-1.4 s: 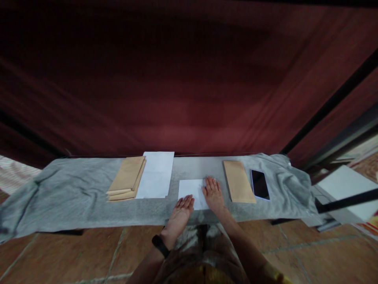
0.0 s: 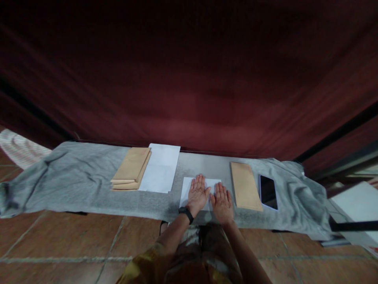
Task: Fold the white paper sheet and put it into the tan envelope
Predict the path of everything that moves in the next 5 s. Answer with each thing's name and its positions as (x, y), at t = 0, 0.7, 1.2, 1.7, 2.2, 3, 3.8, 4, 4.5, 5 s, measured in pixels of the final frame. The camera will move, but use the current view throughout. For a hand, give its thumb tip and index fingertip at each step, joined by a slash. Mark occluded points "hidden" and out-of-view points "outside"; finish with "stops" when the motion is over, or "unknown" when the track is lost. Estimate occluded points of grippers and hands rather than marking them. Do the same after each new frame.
left hand: (208, 188)/(204, 178) (191, 190)/(190, 179) (191, 190)/(189, 179) (192, 190)/(189, 179) (211, 215)/(208, 198) (193, 209)/(190, 193) (211, 195)/(209, 182) (202, 189)/(200, 179) (200, 182)/(200, 177) (194, 183)/(190, 185)
right hand: (213, 196)/(216, 185) (201, 191)/(202, 182) (208, 195)/(211, 184) (214, 200)/(219, 188) (215, 200)/(220, 188) (213, 208)/(216, 194) (216, 210)/(220, 197) (216, 209)/(220, 196) (217, 209)/(220, 197) (225, 207)/(228, 194)

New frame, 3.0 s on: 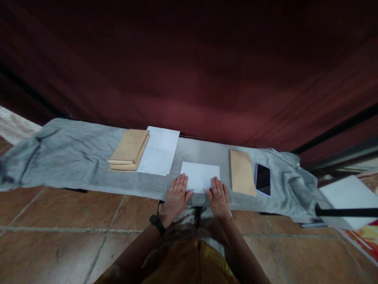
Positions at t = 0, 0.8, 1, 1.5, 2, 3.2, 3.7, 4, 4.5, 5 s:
folded white paper sheet: (200, 178) (198, 178) (199, 178) (199, 179) (198, 176) (193, 178) (192, 176) (192, 177) (193, 177) (194, 180)
left hand: (190, 191)/(188, 177) (208, 179)/(207, 168) (199, 174)/(198, 164) (198, 167)/(198, 163) (192, 168)/(188, 169) (182, 174)/(182, 173) (203, 175)/(206, 167) (191, 172)/(194, 163) (172, 195)/(185, 183) (172, 194)/(189, 187)
right hand: (209, 192)/(213, 179) (212, 193)/(217, 182) (212, 192)/(217, 181) (213, 192)/(216, 181) (220, 191)/(225, 179) (210, 193)/(201, 184) (209, 194)/(201, 185) (208, 195)/(201, 185) (211, 194)/(202, 185) (196, 185)/(191, 177)

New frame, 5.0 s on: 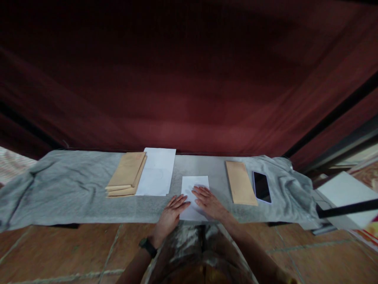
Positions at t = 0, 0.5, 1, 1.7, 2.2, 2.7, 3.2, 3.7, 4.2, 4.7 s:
folded white paper sheet: (195, 197) (196, 197) (196, 195) (195, 186) stops
left hand: (174, 215)/(190, 205) (174, 214)/(190, 204) (177, 207)/(189, 199) (185, 192)/(180, 180) (184, 193)/(180, 182) (199, 199)/(199, 188) (197, 203)/(200, 189) (190, 200)/(187, 187) (186, 198)/(183, 185) (193, 189)/(193, 179)
right hand: (197, 202)/(192, 194) (194, 187)/(190, 179) (215, 197)/(206, 193) (210, 192)/(208, 193) (210, 193)/(210, 194) (210, 193)/(211, 189) (198, 200)/(196, 189) (204, 200)/(206, 187) (207, 197)/(209, 186) (198, 188)/(198, 179)

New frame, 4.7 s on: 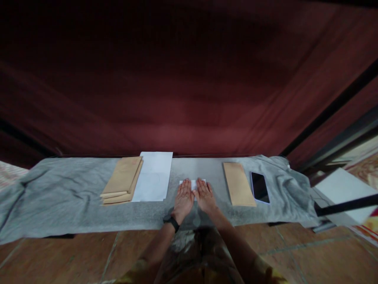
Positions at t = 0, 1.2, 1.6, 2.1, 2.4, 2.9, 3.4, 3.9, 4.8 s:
left hand: (191, 193)/(190, 182) (181, 204)/(190, 196) (187, 197)/(190, 198) (185, 186)/(183, 180) (183, 197)/(185, 185) (194, 202)/(192, 189) (189, 200)/(184, 188) (198, 204)/(194, 191) (191, 204)/(187, 191)
right hand: (196, 191)/(196, 182) (203, 201)/(200, 191) (207, 198)/(204, 194) (207, 187)/(206, 188) (207, 187)/(207, 181) (199, 203)/(198, 191) (206, 204)/(208, 192) (209, 204)/(208, 192) (204, 199)/(204, 187)

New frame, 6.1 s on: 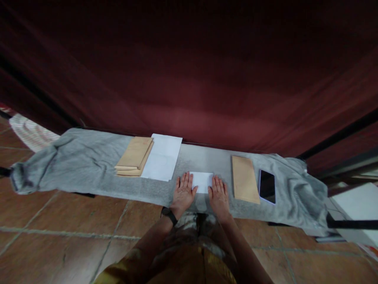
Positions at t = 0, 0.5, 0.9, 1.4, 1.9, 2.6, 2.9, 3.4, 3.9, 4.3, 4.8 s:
left hand: (195, 187)/(192, 175) (197, 189)/(195, 175) (194, 188)/(191, 176) (210, 189)/(207, 177) (196, 185)/(192, 174) (193, 184)/(192, 173) (191, 184)/(189, 173) (191, 184)/(189, 174) (190, 185)/(190, 175) (192, 175)/(196, 173) (194, 184)/(199, 184)
right hand: (211, 190)/(212, 179) (203, 201)/(206, 188) (208, 202)/(210, 190) (208, 201)/(209, 190) (208, 199)/(209, 188) (202, 185)/(203, 175) (206, 185)/(209, 175) (209, 185)/(212, 175) (207, 189)/(208, 178) (209, 189)/(210, 178) (217, 187)/(218, 176)

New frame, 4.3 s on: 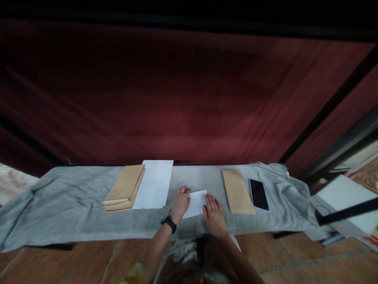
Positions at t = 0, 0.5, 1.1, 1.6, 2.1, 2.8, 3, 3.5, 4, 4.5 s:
left hand: (187, 197)/(191, 194) (190, 206)/(196, 204) (193, 209)/(191, 197) (195, 213)/(189, 196) (196, 207)/(197, 195) (192, 207)/(187, 195) (192, 207)/(187, 194) (205, 204)/(202, 193) (195, 204)/(189, 193) (196, 205)/(188, 193)
right hand: (206, 208)/(205, 196) (213, 204)/(212, 192) (197, 203)/(196, 193) (204, 196)/(202, 191) (199, 202)/(198, 193) (209, 204)/(211, 193) (207, 206)/(208, 194) (205, 213)/(200, 199) (206, 208)/(208, 197) (208, 207)/(210, 195)

